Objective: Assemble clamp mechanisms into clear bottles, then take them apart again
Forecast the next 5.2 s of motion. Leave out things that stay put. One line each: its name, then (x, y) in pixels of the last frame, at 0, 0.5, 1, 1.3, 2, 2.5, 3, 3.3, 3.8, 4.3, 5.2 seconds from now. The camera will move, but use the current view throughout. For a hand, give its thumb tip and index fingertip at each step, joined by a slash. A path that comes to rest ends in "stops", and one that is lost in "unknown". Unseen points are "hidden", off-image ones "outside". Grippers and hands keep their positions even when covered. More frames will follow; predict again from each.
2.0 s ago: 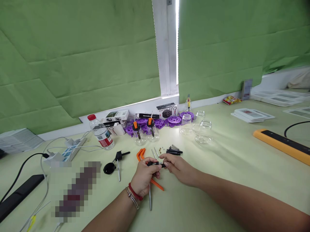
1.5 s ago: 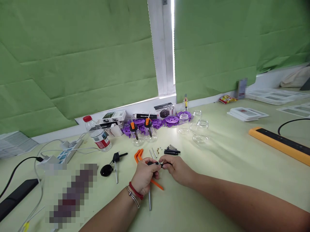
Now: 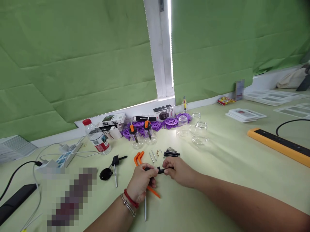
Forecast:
black pump head with metal spout: (147, 170) (145, 172) (145, 173) (145, 173) (153, 176) (139, 176) (139, 176) (139, 176) hidden hidden hidden
black plastic pump tube: (163, 170) (164, 175) (164, 174) (165, 174) (172, 164) (172, 165) (173, 165) (175, 163) (174, 162) (168, 162) (174, 162)
orange lever: (153, 191) (151, 194) (150, 196) (149, 196) (156, 198) hidden hidden hidden (155, 187) (155, 187) hidden
left hand: (160, 170)/(154, 170) (158, 173)/(150, 172) (159, 176)/(151, 172) (157, 176)/(149, 170) (156, 174)/(157, 172) (164, 168)/(165, 172) (162, 168)/(164, 172) (160, 168)/(161, 174) (155, 168)/(158, 175) stops
right hand: (166, 172)/(164, 169) (165, 172)/(164, 171) (164, 164)/(162, 169) (165, 168)/(165, 169) (181, 164)/(179, 164) (182, 165)/(180, 165) (183, 166)/(181, 166) (184, 164)/(182, 163) (183, 164)/(183, 163) (169, 172)/(170, 175) (173, 150)/(171, 151)

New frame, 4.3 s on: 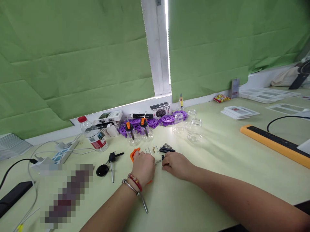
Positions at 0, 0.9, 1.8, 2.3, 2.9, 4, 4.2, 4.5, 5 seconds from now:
black pump head with metal spout: hidden hidden hidden hidden hidden (136, 173) (137, 172) (149, 169) (152, 168)
black plastic pump tube: (163, 158) (169, 158) (166, 156) (165, 155) (167, 152) (166, 155) stops
small metal spring: (158, 162) (157, 163) (158, 163) (157, 163) (158, 163) (171, 144) stops
orange lever: (150, 182) hidden hidden hidden hidden (143, 187) (145, 188) (158, 185) (156, 180)
left hand: (151, 164)/(152, 171) (150, 164)/(151, 171) (150, 164)/(152, 171) (151, 164)/(152, 171) (151, 164)/(153, 172) (143, 177)/(136, 177) (146, 178)/(139, 176) (156, 176)/(151, 165) (149, 165)/(150, 170)
right hand: (164, 167)/(165, 170) (168, 146)/(167, 148) (165, 162)/(161, 141) (163, 158)/(158, 146) (167, 156)/(161, 146) (172, 140)/(172, 143) (165, 150)/(162, 149) (154, 167)/(151, 165) (157, 166)/(153, 160)

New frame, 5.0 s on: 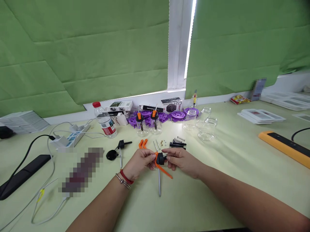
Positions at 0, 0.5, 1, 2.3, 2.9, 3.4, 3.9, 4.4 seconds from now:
black pump head with metal spout: (161, 159) (168, 159) (173, 156) (170, 156) (171, 157) (171, 158) (171, 158) (159, 174)
orange lever: (164, 170) (172, 176) (173, 174) (141, 175) (137, 158) (137, 150) (141, 144) (141, 148)
thin metal pin: hidden (160, 158) (155, 144) (150, 145) stops
left hand: (158, 155)/(159, 160) (162, 159)/(160, 166) (151, 150)/(150, 152) (141, 152)/(140, 155) (138, 160)/(138, 155) (140, 143)/(137, 145) (144, 148)/(143, 148) (164, 180)/(162, 161)
right hand: (166, 157)/(161, 152) (164, 165)/(158, 160) (167, 159)/(166, 156) (168, 152)/(168, 154) (168, 153)/(169, 155) (168, 154)/(169, 157) (167, 154)/(168, 156) (170, 183)/(157, 161)

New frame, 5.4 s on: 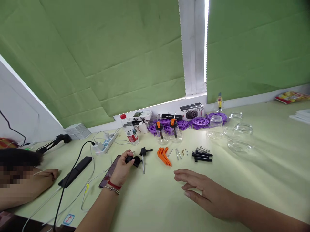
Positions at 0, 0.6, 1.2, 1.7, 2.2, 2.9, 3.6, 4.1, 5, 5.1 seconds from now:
black pump head with orange lever: (159, 126) (159, 126) (159, 125) (148, 131) (168, 169) (165, 166) (162, 165) (160, 165) (151, 159) (151, 159)
clear bottle: (162, 138) (162, 138) (164, 136) (160, 151) (168, 202) (165, 197) (163, 196) (160, 196) (158, 183) (158, 184)
tiny brass nozzle: hidden hidden hidden hidden hidden (189, 161) (189, 162) (188, 162) (183, 155) (183, 155)
left hand: (135, 158)/(133, 155) (138, 165)/(136, 153) (166, 128)/(160, 119) (152, 132)/(151, 123) (171, 157)/(175, 162) (167, 156)/(172, 162) (165, 154)/(170, 161) (163, 155)/(168, 160) (152, 150)/(157, 151) (153, 150)/(157, 151)
right hand: (189, 191)/(176, 180) (189, 191)/(176, 179) (191, 197)/(180, 196) (189, 175)/(185, 180) (190, 158)/(195, 170) (189, 162)/(189, 162) (189, 163)/(190, 163) (187, 157)/(189, 164) unknown

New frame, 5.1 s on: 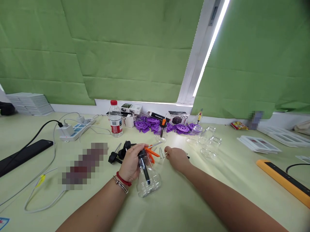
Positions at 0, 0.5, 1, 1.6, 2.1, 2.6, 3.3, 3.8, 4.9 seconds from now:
black pump head with orange lever: (141, 153) (146, 149) (151, 159) (154, 162) (144, 157) (148, 158) (152, 159) (153, 154) (160, 161)
clear bottle: (148, 179) (165, 163) (170, 167) (171, 171) (182, 163) (209, 162) (200, 145) stops
left hand: (145, 144)/(148, 146) (148, 148)/(146, 142) (151, 145)/(153, 157) (154, 149)/(154, 160) (143, 142)/(146, 154) (148, 147)/(149, 157) (153, 149)/(152, 159) (155, 152)/(152, 145) (175, 167)/(169, 162)
right hand: (169, 155)/(167, 154) (177, 156)/(166, 164) (180, 182)/(176, 158) (178, 171)/(172, 155) (195, 173)/(192, 174) (207, 170)/(213, 158) (199, 154)/(201, 149) (171, 163)/(171, 174) (173, 167)/(170, 172)

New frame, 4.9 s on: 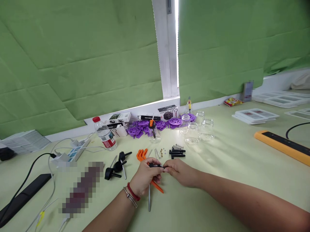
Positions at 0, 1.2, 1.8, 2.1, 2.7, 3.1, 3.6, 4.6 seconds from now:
right hand: (166, 169)/(165, 174) (168, 163)/(166, 161) (168, 163)/(165, 159) (169, 159)/(167, 156) (168, 163)/(166, 160) (167, 163)/(166, 160) (168, 161)/(166, 159) (167, 159)/(167, 159)

